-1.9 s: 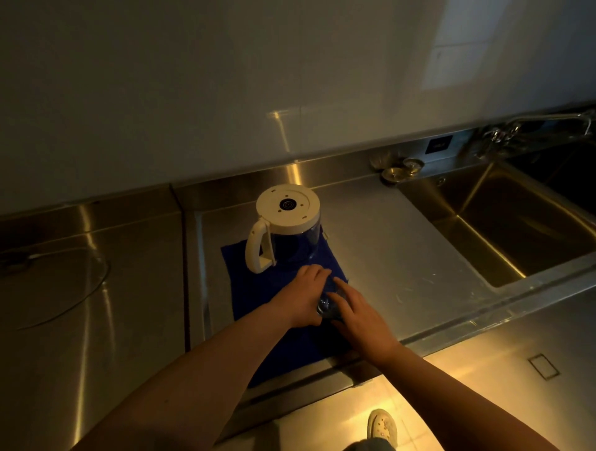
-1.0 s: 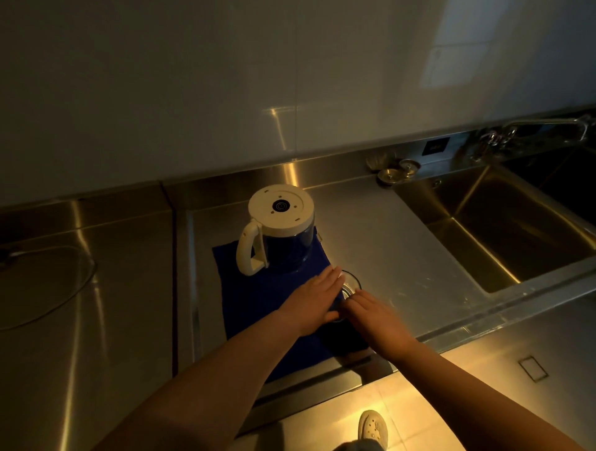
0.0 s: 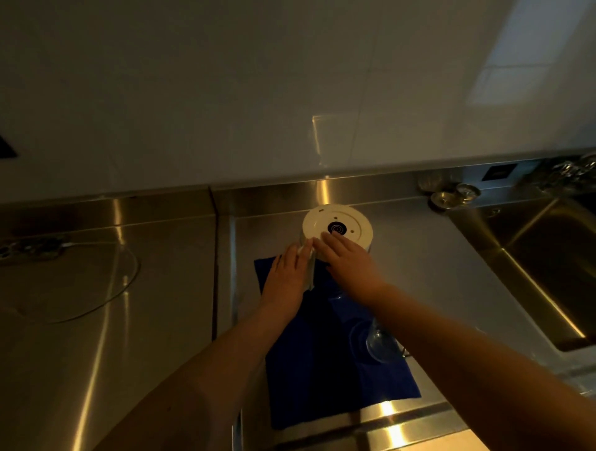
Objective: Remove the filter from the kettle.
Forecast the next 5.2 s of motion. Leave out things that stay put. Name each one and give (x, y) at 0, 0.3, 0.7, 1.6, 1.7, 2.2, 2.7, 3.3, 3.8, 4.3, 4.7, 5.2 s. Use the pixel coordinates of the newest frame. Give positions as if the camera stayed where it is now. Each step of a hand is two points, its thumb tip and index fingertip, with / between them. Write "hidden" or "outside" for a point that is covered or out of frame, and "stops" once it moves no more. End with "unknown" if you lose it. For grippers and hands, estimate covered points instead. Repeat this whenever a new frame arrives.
glass kettle with cream handle and base: (335, 249) (336, 249) (360, 241) (392, 246) (395, 248) (406, 257) (408, 258) (400, 260) (375, 237) (350, 249) (352, 251) (365, 253)
left hand: (304, 280)/(307, 235) (306, 280)/(308, 234) (338, 253)/(336, 211) (378, 245)/(376, 217) (382, 249)/(382, 221) (395, 261)/(402, 238) (394, 261)/(403, 222) (376, 263)/(371, 227) (370, 230)/(374, 201) (365, 239)/(360, 208) (364, 253)/(353, 226) (381, 269)/(368, 241)
right hand: (330, 266)/(316, 235) (331, 272)/(318, 238) (350, 262)/(342, 223) (403, 259)/(391, 221) (407, 261)/(397, 224) (423, 271)/(416, 242) (415, 269)/(406, 246) (384, 268)/(375, 240) (380, 250)/(379, 208) (368, 254)/(360, 222) (378, 269)/(359, 230) (400, 276)/(385, 245)

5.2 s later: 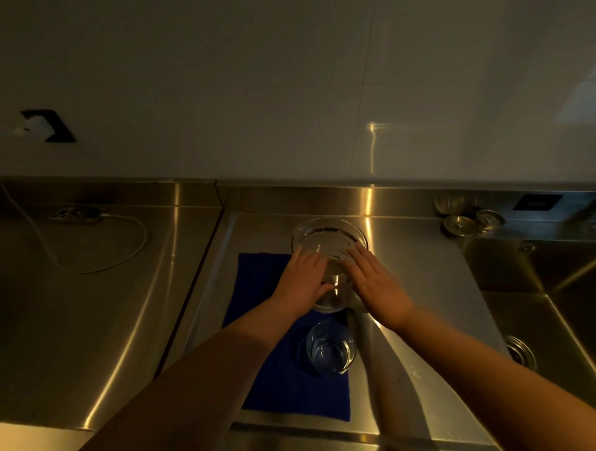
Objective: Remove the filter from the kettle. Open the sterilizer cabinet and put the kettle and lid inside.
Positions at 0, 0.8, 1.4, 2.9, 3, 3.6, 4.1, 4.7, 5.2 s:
glass kettle with cream handle and base: (331, 263) (331, 263) (328, 264) outside outside outside outside outside outside
clear glass filter cup: (331, 348) (341, 344) (330, 339) outside outside outside outside outside outside
left hand: (335, 280)/(330, 251) (358, 356)/(345, 308) (341, 360)/(339, 309) outside outside outside outside outside outside
right hand: (357, 292)/(344, 257) (340, 285)/(339, 277) (329, 281)/(321, 272) outside outside outside outside outside outside

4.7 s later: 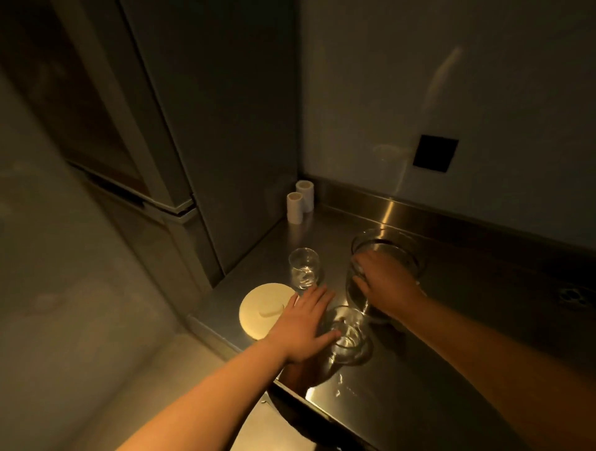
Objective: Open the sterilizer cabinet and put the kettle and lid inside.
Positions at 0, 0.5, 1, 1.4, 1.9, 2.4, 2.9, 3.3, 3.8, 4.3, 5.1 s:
steel-framed glass sterilizer cabinet door: (154, 265) (154, 265) (154, 265) (162, 262) (137, 280) (89, 320) (112, 336) (127, 343) (110, 349) (101, 351) (170, 290)
left hand: (340, 329)/(334, 285) (145, 242)/(138, 209) (121, 216)/(127, 191) (122, 210)/(130, 190) (90, 232)/(97, 207) (28, 266)/(57, 242) (32, 291)/(65, 260) (53, 304)/(86, 266) (51, 305)/(103, 258) (93, 276)/(137, 259) (227, 288)/(262, 278)
right hand: (352, 275)/(349, 255) (148, 242)/(147, 222) (125, 226)/(125, 202) (120, 213)/(123, 195) (105, 227)/(98, 214) (75, 250)/(70, 232) (63, 275)/(79, 258) (64, 283)/(73, 257) (62, 282)/(79, 255) (72, 274)/(97, 255) (243, 284)/(267, 268)

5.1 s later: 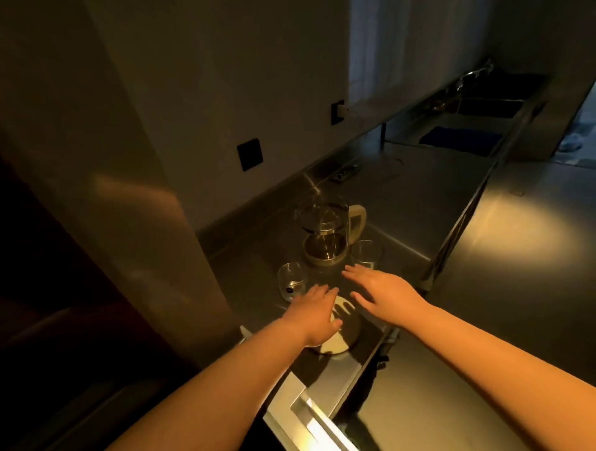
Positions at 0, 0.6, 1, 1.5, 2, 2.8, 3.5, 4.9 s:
glass kettle with cream handle and base: (325, 230) (325, 230) (322, 228) (322, 228) (323, 229) (323, 228) (335, 207) (315, 302)
round cream kettle lid: (333, 325) (328, 324) (326, 324) (325, 322) (322, 321) (319, 323) (329, 308) outside
left hand: (341, 317)/(337, 282) (335, 323)/(336, 299) (333, 325)/(334, 303) (328, 325)/(328, 304) (324, 323)/(325, 301) (320, 322)/(323, 303) (333, 313)/(339, 288) outside
right hand: (349, 290)/(339, 265) (325, 238)/(323, 213) (321, 236)/(318, 223) (321, 232)/(320, 229) (320, 234)/(319, 231) (320, 232)/(320, 232) (337, 215)/(330, 211) (346, 397)/(318, 373)

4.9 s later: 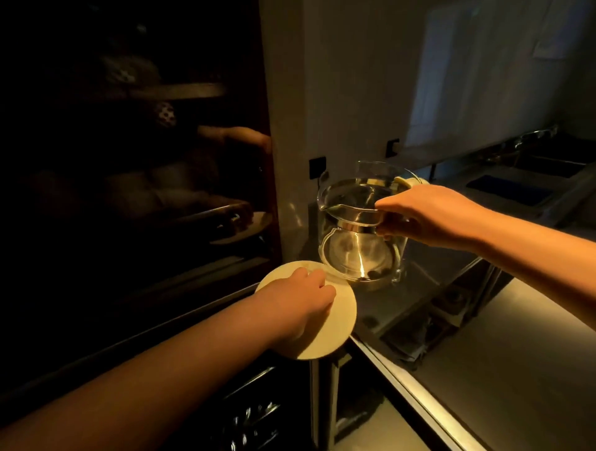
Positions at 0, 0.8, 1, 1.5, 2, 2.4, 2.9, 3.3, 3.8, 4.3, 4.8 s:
glass kettle with cream handle and base: (363, 226) (280, 296) (268, 321) (255, 376) (233, 375) (240, 366) (233, 365) (230, 364) (236, 359) (232, 359) (232, 364)
round cream kettle lid: (305, 310) (211, 403) (199, 435) outside (139, 411) (152, 392) (152, 388) (153, 380) (152, 371) (147, 368) (147, 366)
left hand: (297, 333)/(328, 294) (213, 406)/(233, 369) (200, 442)/(220, 398) outside/(171, 428) (152, 422)/(169, 388) (165, 415)/(177, 372) (177, 390)/(177, 373) (194, 371)/(182, 356) (199, 395)/(189, 372) (172, 394)/(178, 371) outside/(171, 398)
right hand: (377, 227)/(367, 220) (311, 300)/(293, 299) (299, 331)/(288, 329) (284, 392)/(268, 392) (261, 408)/(249, 400) (261, 398)/(249, 387) (252, 401)/(240, 388) (245, 396)/(237, 386) (250, 392)/(239, 379) stops

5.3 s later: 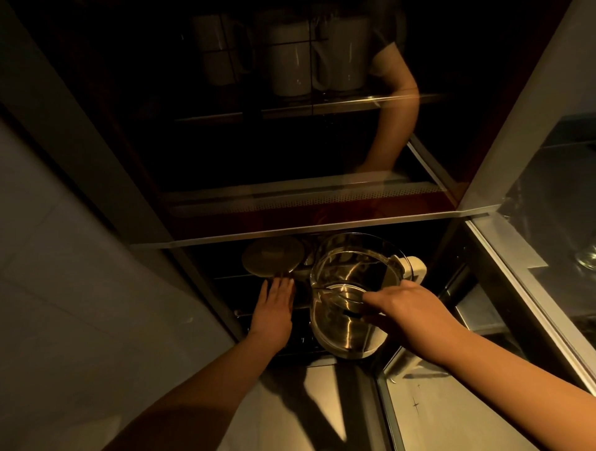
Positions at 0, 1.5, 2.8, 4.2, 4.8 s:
glass kettle with cream handle and base: (357, 295) (345, 322) (348, 408) (344, 373) (338, 339)
left hand: (287, 315)/(289, 278) (367, 346)/(337, 319) (341, 213)/(320, 291) outside/(387, 412) (341, 393)/(339, 341)
right hand: (365, 317)/(356, 308) (352, 338)/(342, 325) (444, 392)/(414, 378) (422, 404)/(405, 389) (384, 354)/(373, 334)

